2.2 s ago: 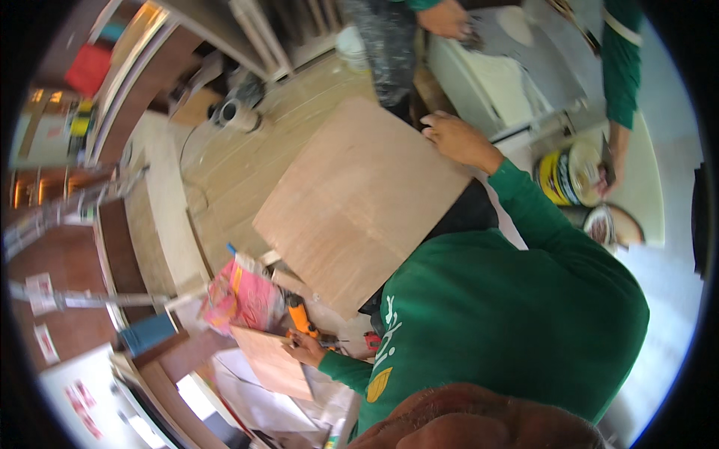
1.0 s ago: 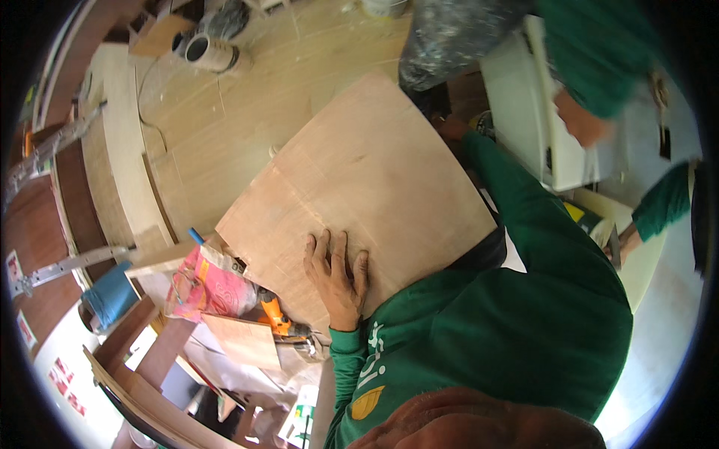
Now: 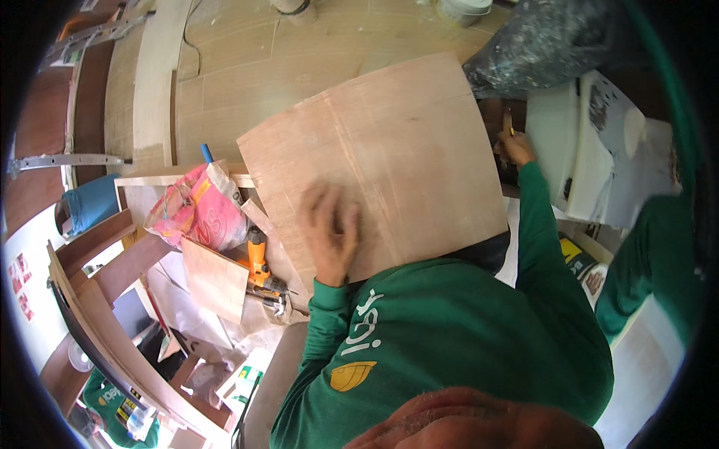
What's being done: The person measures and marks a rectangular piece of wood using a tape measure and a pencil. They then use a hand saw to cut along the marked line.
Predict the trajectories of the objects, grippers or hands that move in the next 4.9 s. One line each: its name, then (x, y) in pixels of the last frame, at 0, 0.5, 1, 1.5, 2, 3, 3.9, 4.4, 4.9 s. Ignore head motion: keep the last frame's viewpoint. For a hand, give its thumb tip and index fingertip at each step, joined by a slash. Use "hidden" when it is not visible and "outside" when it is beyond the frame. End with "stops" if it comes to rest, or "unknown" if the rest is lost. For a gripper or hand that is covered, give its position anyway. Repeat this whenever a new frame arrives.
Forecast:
large plywood board: (376, 168) (376, 167) (328, 157) (348, 146) (352, 161) (356, 158) (351, 158) (346, 158) (345, 157)
hand saw with wooden handle: (508, 118) (530, 174) (548, 241) (552, 191) (424, 175) (413, 168) (402, 169) stops
left hand: (355, 209)/(332, 187) (271, 203)/(276, 196) (220, 151)/(228, 143) (241, 114)/(251, 110) (245, 118)/(219, 109) (275, 97)/(267, 82) (268, 100)/(258, 85) (269, 105)/(257, 89) (266, 109)/(251, 97)
right hand: (498, 133)/(498, 142) (536, 244)/(542, 251) (560, 398)/(586, 369) (587, 358)/(616, 338) (527, 236)/(505, 237) (482, 190)/(474, 172) (475, 179)/(467, 163) (474, 176)/(467, 162) (483, 175)/(464, 159)

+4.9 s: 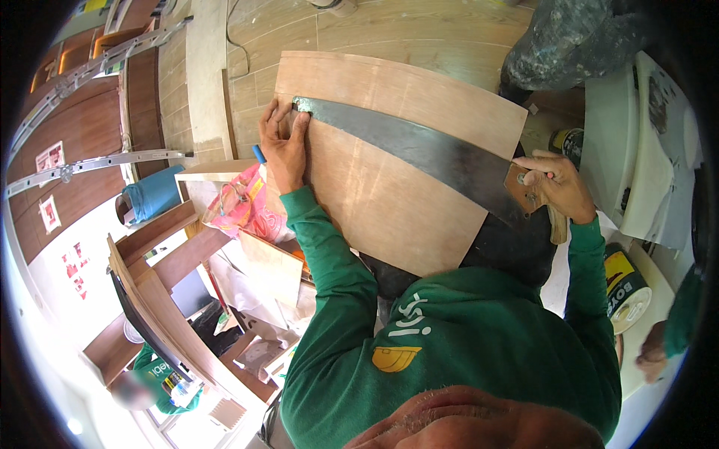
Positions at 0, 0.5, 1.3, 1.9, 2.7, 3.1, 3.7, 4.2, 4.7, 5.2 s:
hand saw with wooden handle: (455, 161) (457, 162) (454, 162) (459, 162) (458, 165) (454, 161) (461, 159) (460, 156) (442, 150) (431, 146)
black and yellow pencil: hidden hidden hidden hidden hidden (569, 153) (548, 154) (524, 144) (335, 78) (309, 71)
left hand: (306, 115)/(290, 103) (307, 114)/(291, 103) (305, 112)/(290, 102) (308, 113)/(297, 104) (364, 137)/(298, 107) (369, 135)/(303, 105) (371, 133)/(307, 105) (374, 134)/(310, 104) (378, 133)/(315, 102) (378, 131)/(315, 99)
right hand: (534, 177)/(514, 159) (533, 177)/(514, 162) (537, 179)/(515, 160) (524, 181)/(514, 160) (520, 175)/(512, 162) (570, 136)/(553, 146) (535, 148)/(532, 153) (512, 138)/(516, 145) (325, 88)/(339, 84) (297, 79)/(304, 75)

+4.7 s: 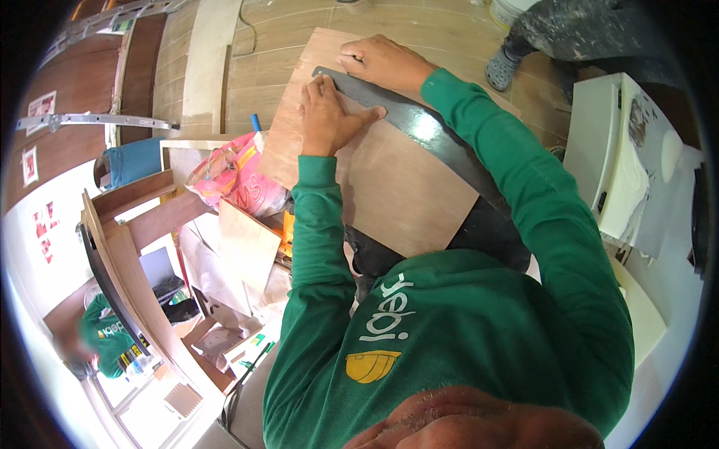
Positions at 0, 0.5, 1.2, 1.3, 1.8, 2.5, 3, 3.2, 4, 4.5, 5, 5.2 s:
large plywood board: (388, 146) (388, 146) (388, 146) (388, 146) (381, 141) (384, 131) (405, 106) (405, 106) (405, 106) (405, 106) (390, 123) (391, 105)
hand saw with wooden handle: (438, 140) (428, 136) (451, 142) (457, 148) (511, 88) (385, 120) (271, 213) (267, 221) (288, 212) (353, 160) (447, 98) (491, 111)
black and yellow pencil: (355, 57) (331, 47) (563, 153) (540, 179) (520, 176) (480, 170) (339, 210) (324, 221) (306, 247) (301, 254) hidden hidden
left hand: (382, 115)/(327, 78) (382, 113)/(327, 76) (374, 108)/(323, 75) (375, 118)/(331, 90) (375, 198)/(345, 167) (383, 211)/(357, 178) (358, 272)/(317, 253) (342, 264)/(313, 243) (308, 264)/(303, 251) (323, 253)/(317, 252) (275, 104)/(249, 96) (301, 41)/(300, 50)
right hand: (344, 63)/(356, 63) (319, 51)/(325, 51) (549, 156)/(551, 159) (533, 178)/(533, 170) (570, 160)/(561, 144) (446, 193)/(454, 155) (357, 248)/(325, 226) (340, 247)/(316, 217) (364, 226)/(346, 181) (425, 193)/(425, 156) (518, 189)/(527, 146) (536, 214)/(550, 174)

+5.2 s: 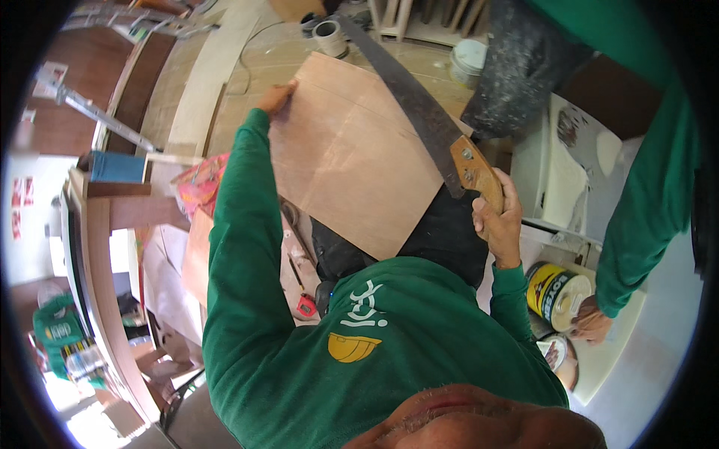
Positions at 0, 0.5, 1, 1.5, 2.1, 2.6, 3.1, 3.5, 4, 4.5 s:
large plywood board: (359, 152) (323, 37) (340, 82) (351, 111) (355, 120) (366, 133) stops
hand saw with wooden handle: (433, 123) (487, 87) (453, 105) (436, 101) (430, 130) (417, 139) stops
left hand: (296, 80)/(293, 89) outside (334, 46)/(327, 46) (356, 83)/(349, 83) (363, 94)/(352, 98) (375, 111)/(363, 111) (376, 112)/(365, 110) (374, 112)/(363, 111) (378, 109)/(368, 100) (375, 106)/(375, 106)
right hand: (476, 198)/(486, 170) (523, 206)/(535, 165) (479, 186)/(496, 153) (447, 145)/(458, 131) (429, 151)/(442, 141) (424, 166)/(434, 152) stops

